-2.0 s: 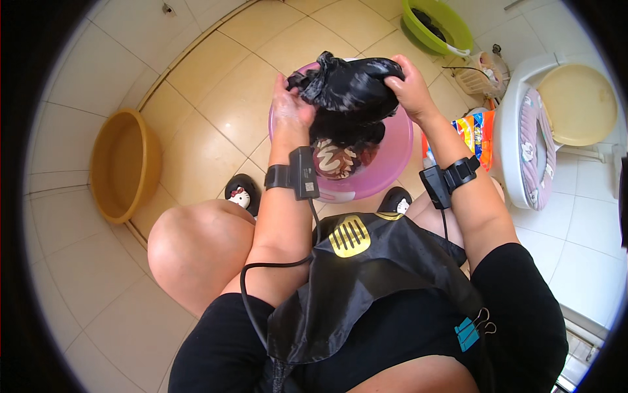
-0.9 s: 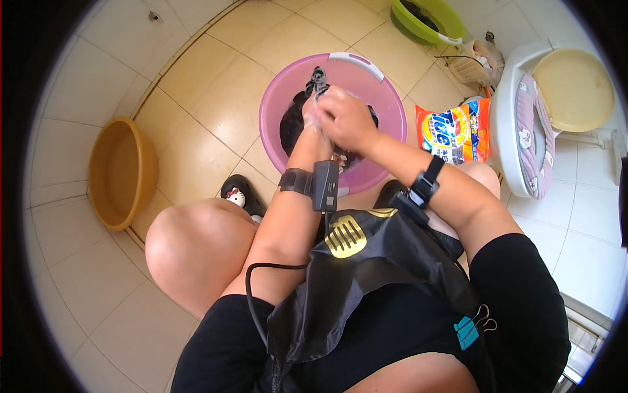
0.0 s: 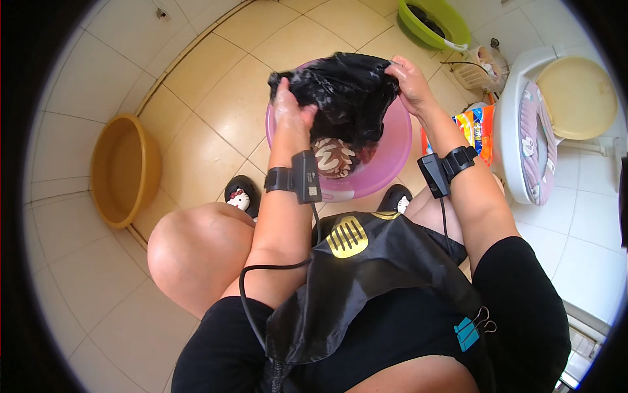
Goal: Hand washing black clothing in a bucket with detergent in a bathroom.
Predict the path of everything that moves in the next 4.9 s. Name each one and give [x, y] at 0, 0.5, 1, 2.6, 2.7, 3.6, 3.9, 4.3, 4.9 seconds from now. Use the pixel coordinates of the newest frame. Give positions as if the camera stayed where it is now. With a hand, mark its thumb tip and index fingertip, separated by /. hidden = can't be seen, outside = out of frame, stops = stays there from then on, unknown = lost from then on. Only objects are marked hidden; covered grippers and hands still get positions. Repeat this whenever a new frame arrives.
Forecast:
black garment: [343, 93] [347, 109] [344, 110] [342, 104] [336, 110] [351, 109] [376, 89] [392, 78] [342, 108]
left hand: [288, 75]/[306, 71] [343, 86]/[353, 90] [327, 81]/[343, 83] [320, 66]/[316, 60] [319, 71]/[316, 65] [341, 45]/[346, 50] [358, 26]/[337, 19] [392, 51]/[386, 48] [352, 33]/[363, 39]
right hand: [382, 72]/[384, 72] [355, 87]/[355, 90] [340, 91]/[343, 98] [352, 65]/[357, 64] [343, 73]/[347, 70] [350, 114]/[345, 82] [391, 62]/[378, 57] [439, 27]/[423, 22] [370, 38]/[365, 41]

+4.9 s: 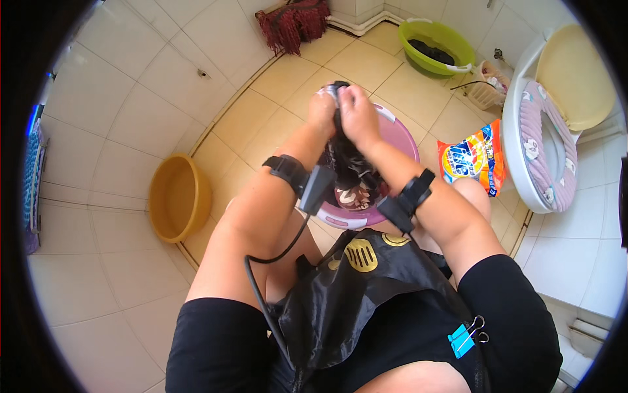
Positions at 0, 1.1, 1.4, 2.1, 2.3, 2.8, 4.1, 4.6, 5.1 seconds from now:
black garment: [343, 147] [356, 132] [358, 120] [368, 152] [359, 158] [363, 143] [380, 129] [368, 127] [356, 160]
left hand: [342, 86]/[353, 89] [341, 78]/[344, 80] [333, 69]/[335, 69] [346, 86]/[359, 99] [344, 85]/[358, 91] [357, 74]/[359, 88] [359, 136]/[350, 115] [354, 75]/[359, 82] [338, 87]/[349, 88]
right hand: [351, 88]/[353, 90] [360, 100]/[365, 93] [371, 85]/[371, 78] [357, 86]/[360, 97] [342, 91]/[345, 101] [367, 73]/[371, 90] [390, 77]/[384, 76] [403, 75]/[406, 77] [336, 101]/[338, 96]

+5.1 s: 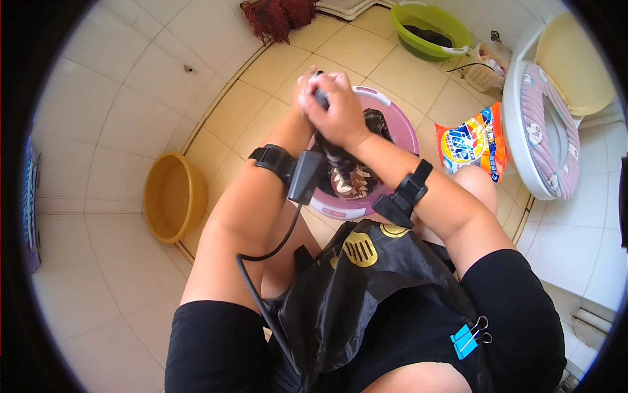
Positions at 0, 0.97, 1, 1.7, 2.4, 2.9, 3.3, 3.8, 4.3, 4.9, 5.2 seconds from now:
black garment: [341, 149] [336, 122] [334, 121] [327, 109] [346, 141] [309, 121] [318, 111] [342, 109] [318, 115] [319, 109] [324, 107]
left hand: [316, 71]/[329, 71] [319, 60]/[328, 70] [326, 64]/[330, 74] [283, 44]/[303, 51] [328, 68]/[339, 78] [283, 49]/[295, 56] [269, 46]/[280, 52] [301, 93]/[300, 98] [243, 47]/[252, 45] [235, 49]/[244, 48] [237, 49]/[247, 48]
right hand: [313, 87]/[316, 81] [343, 64]/[345, 65] [345, 63]/[344, 65] [364, 71]/[356, 65] [330, 76]/[334, 84] [345, 84]/[347, 86] [348, 87]/[345, 86] [373, 38]/[362, 43] [360, 130]/[356, 128] [397, 67]/[387, 76] [400, 55]/[394, 60]

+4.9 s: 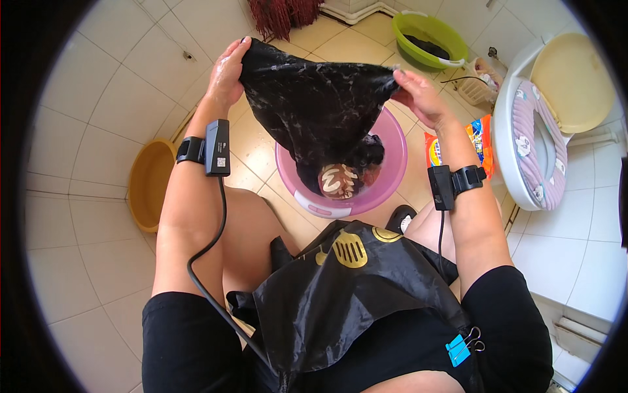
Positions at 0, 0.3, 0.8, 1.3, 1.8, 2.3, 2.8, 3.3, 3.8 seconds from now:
black garment: [319, 106] [324, 105] [318, 115] [329, 117] [357, 122] [341, 110] [335, 127] [354, 107] [348, 134]
left hand: [246, 40]/[255, 40] [249, 40]/[258, 41] [309, 37]/[312, 37] [296, 46]/[303, 48] [349, 142]/[341, 105] [326, 53]/[331, 53] [354, 78]/[348, 69] [331, 79]/[332, 72] [338, 60]/[351, 72]
right hand: [397, 74]/[387, 82] [401, 63]/[395, 68] [327, 141]/[330, 125] [351, 84]/[345, 89] [369, 63]/[362, 69] [390, 57]/[385, 65] [347, 83]/[341, 80] [393, 44]/[383, 38] [335, 67]/[340, 76]

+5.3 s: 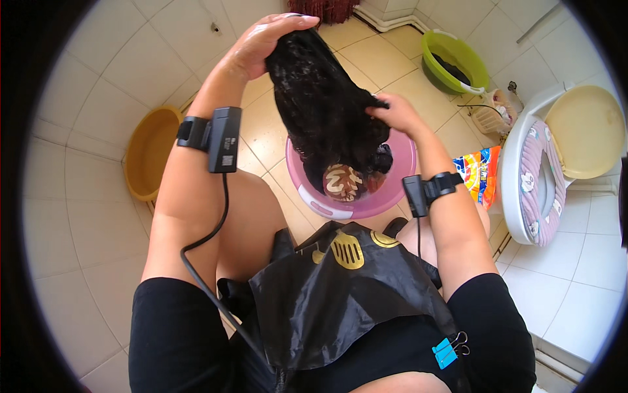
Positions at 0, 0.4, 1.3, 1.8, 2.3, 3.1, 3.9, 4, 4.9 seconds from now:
black garment: [322, 106] [361, 94] [389, 105] [387, 105] [373, 145] [373, 144] [372, 143] [363, 146] [342, 152]
left hand: [311, 21]/[316, 27] [327, 37]/[327, 47] [386, 63]/[380, 66] [372, 46]/[368, 49] [377, 80]/[386, 87] [377, 72]/[382, 83] [359, 73]/[369, 81] [359, 73]/[368, 81] [355, 66]/[357, 77]
right hand: [369, 114]/[370, 105] [458, 68]/[457, 60] [443, 68]/[444, 66] [441, 66]/[434, 57] [372, 78]/[378, 82] [375, 78]/[378, 81] [373, 78]/[377, 91] [367, 82]/[370, 93] [354, 86]/[358, 94]

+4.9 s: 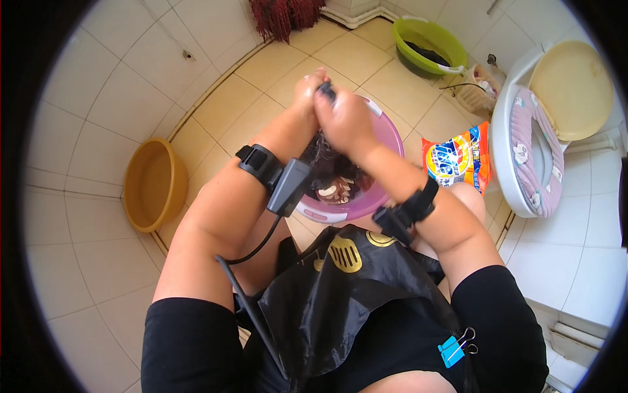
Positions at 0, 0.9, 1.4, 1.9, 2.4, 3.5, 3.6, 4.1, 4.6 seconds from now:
black garment: [329, 157] [339, 159] [341, 158] [357, 141] [361, 134] [351, 124] [355, 129] [342, 126] [320, 106]
left hand: [328, 70]/[332, 80] [332, 74]/[347, 77] [341, 86]/[355, 89] [365, 73]/[370, 88] [375, 104]/[365, 106] [317, 98]/[307, 99] [323, 123]/[311, 105] [354, 71]/[352, 71] [258, 19]/[263, 20]
right hand: [328, 91]/[334, 97] [333, 73]/[336, 87] [336, 78]/[342, 93] [366, 63]/[367, 79] [379, 46]/[368, 54] [404, 55]/[395, 53] [387, 63]/[379, 62] [347, 101]/[344, 87] [375, 96]/[369, 89]

